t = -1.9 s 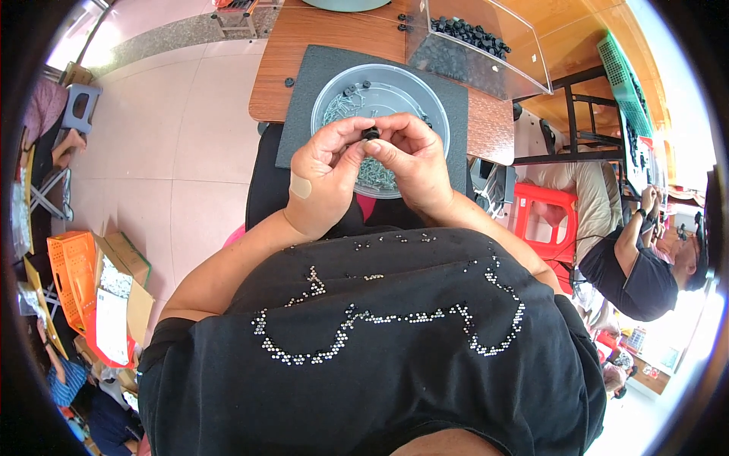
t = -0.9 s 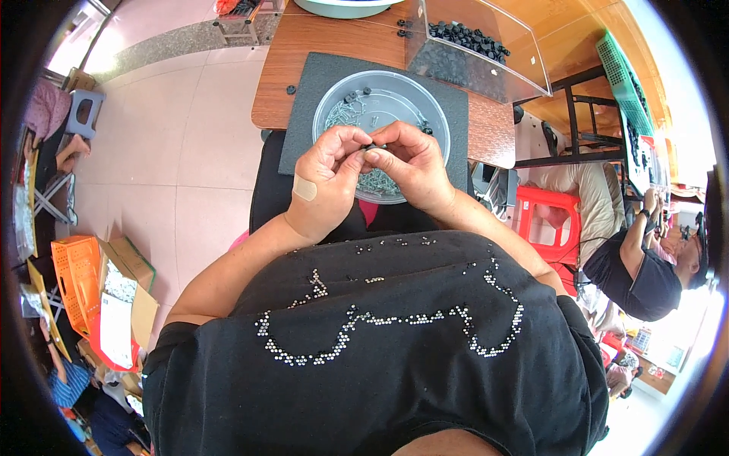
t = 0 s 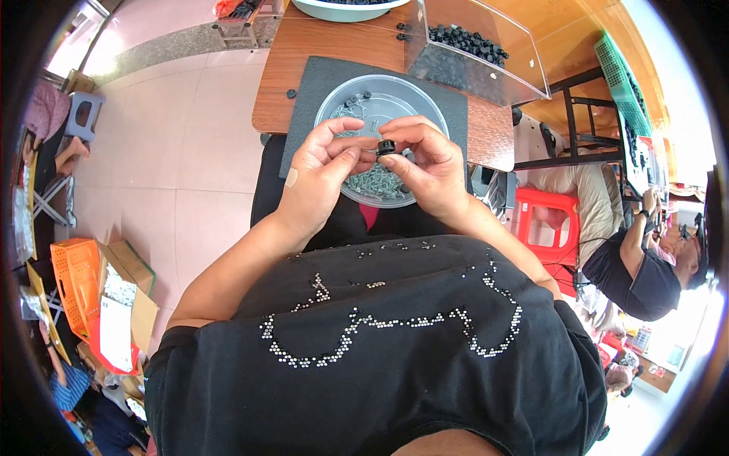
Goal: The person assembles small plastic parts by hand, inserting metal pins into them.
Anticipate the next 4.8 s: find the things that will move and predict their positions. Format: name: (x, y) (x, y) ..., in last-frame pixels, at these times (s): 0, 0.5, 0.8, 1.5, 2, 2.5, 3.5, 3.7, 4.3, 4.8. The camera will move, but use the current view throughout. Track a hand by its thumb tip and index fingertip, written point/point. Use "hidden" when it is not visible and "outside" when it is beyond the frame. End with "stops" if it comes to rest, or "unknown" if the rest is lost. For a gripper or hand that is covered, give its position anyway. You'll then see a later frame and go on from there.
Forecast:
black plastic cap assembly: (386, 147) (414, 121) hidden hidden hidden hidden hidden hidden hidden hidden
small black plastic disc insert: (367, 95) (367, 95) (367, 95) (371, 115) (358, 138) (348, 136) (339, 132) (342, 134) (349, 138) (352, 142)
left hand: (359, 145)/(365, 121) (348, 141)/(355, 123) (329, 133)/(337, 116) (348, 141)/(355, 131) (354, 142)/(360, 139) (342, 133)/(354, 129) (334, 126)/(348, 127) (335, 127)/(348, 127) (341, 131)/(356, 128) (350, 133)/(364, 131)
right hand: (386, 159)/(391, 138) (418, 129)/(417, 107) (504, 44)/(507, 34) (379, 123)/(376, 115) (374, 138)/(368, 131) (400, 105)/(399, 100) (395, 121)/(396, 120) (394, 122)/(395, 121) (366, 129)/(363, 126) (370, 137)/(368, 133)

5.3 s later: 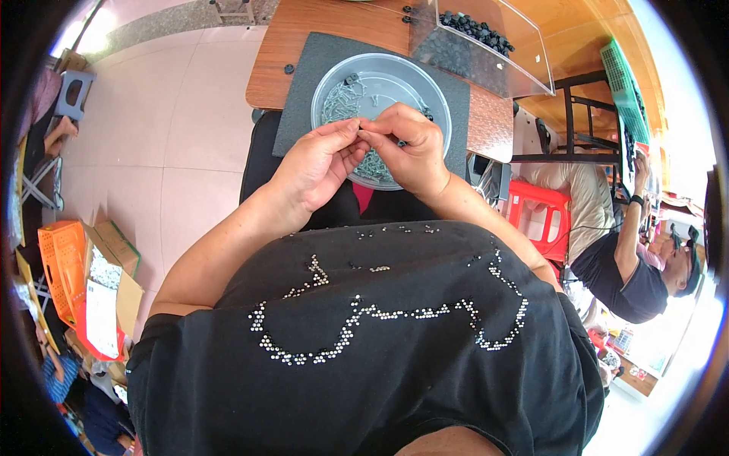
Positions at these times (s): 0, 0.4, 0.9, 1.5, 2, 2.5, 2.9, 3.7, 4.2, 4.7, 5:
small black plastic disc insert: (360, 129) (363, 127) (373, 115) (370, 114) (373, 114) (375, 116) (371, 118) (373, 120) (373, 119) (376, 124) (377, 125)
round black plastic cap: hidden hidden hidden (353, 113) (355, 118) (354, 115) (359, 117) (364, 117) (366, 117) stops
left hand: (354, 120)/(371, 119) (357, 119)/(372, 115) (310, 96)/(313, 80) (336, 106)/(340, 97) (346, 111)/(361, 104) (344, 110)/(357, 101) (348, 113)/(364, 103) (353, 112)/(367, 101) (358, 111)/(372, 101) (362, 114)/(378, 110) (359, 116)/(376, 108)
right hand: (369, 133)/(370, 125) (374, 128)/(373, 113) (378, 115)/(379, 106) (363, 120)/(362, 106) (374, 120)/(375, 106) (378, 123)/(380, 110) (374, 124)/(378, 112) (381, 124)/(384, 114) (382, 126)/(385, 119) stops

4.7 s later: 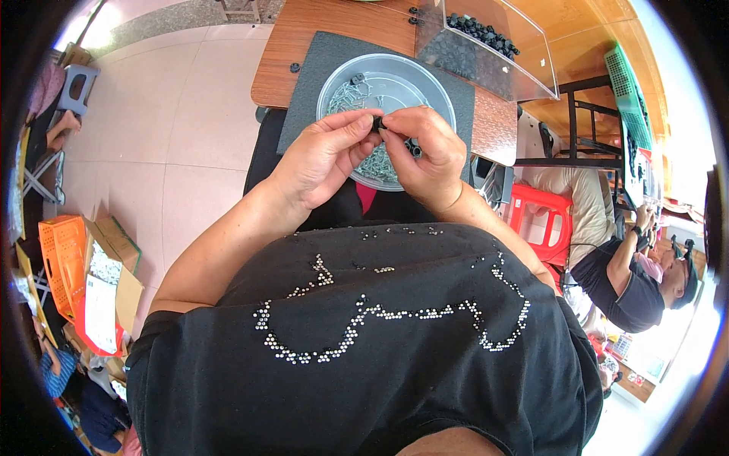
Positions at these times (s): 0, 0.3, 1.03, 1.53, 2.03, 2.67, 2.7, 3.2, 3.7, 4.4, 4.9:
round black plastic cap: (376, 123) (375, 121) (379, 120) (378, 119) (379, 122) (377, 130) (376, 130) (380, 135) (381, 130) (427, 98) hidden
left hand: (368, 114)/(384, 110) (365, 115)/(382, 108) (367, 117)/(379, 105) (368, 116)/(380, 104) (372, 127)/(384, 110) (374, 133)/(385, 112) (374, 134)/(385, 113) (375, 143)/(386, 113) (373, 145)/(383, 106) (353, 125)/(364, 93) (325, 116)/(334, 103)
right hand: (391, 128)/(395, 122) (392, 130)/(393, 117) (392, 130)/(400, 120) (392, 130)/(400, 121) (390, 132)/(399, 127) (380, 137)/(381, 125) (381, 137)/(381, 125) (386, 143)/(390, 132) (381, 138)/(388, 131) (428, 105)/(437, 87) (391, 77)/(385, 66)

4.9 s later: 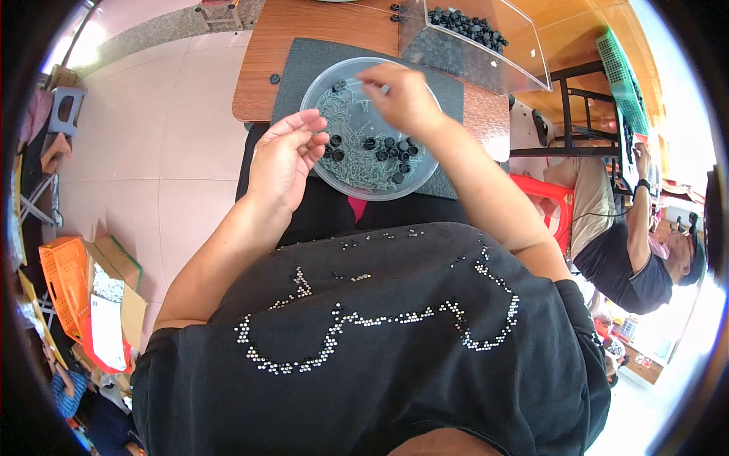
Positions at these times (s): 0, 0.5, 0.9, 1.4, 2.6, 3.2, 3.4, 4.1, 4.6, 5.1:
small black plastic disc insert: hidden (369, 116) (359, 142) (343, 135) (338, 131) (352, 134) (350, 137) (369, 114) (381, 99) hidden
small metal pin: hidden hidden hidden hidden (374, 99) (352, 125) hidden hidden hidden hidden
left hand: (310, 126)/(319, 112) (338, 134)/(349, 124) (352, 137)/(361, 133) (340, 126)/(350, 126) (333, 122)/(343, 121) (341, 124)/(354, 125) (342, 125)/(353, 127) (343, 128)/(354, 130) (300, 103)/(308, 89) (310, 113)/(318, 98)
right hand: (376, 80)/(370, 69) (371, 121)/(369, 108) (377, 150)/(376, 140) (391, 110)/(391, 112) (383, 101)/(380, 99) (360, 119)/(362, 123) (360, 129)/(368, 127) (355, 143)/(360, 135) (379, 111)/(378, 96) (354, 139)/(343, 125)

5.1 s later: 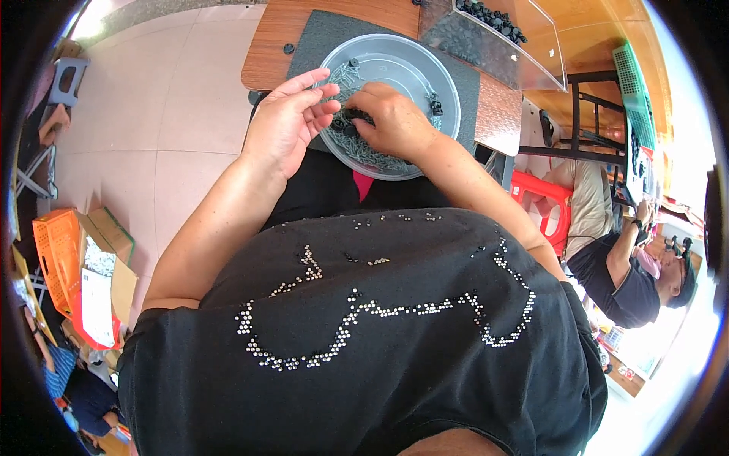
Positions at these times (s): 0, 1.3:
round black plastic cap: (351, 115) (367, 106)
left hand: (321, 86)/(329, 72) (356, 103)/(376, 91)
right hand: (363, 117)/(353, 102) (389, 118)/(389, 102)

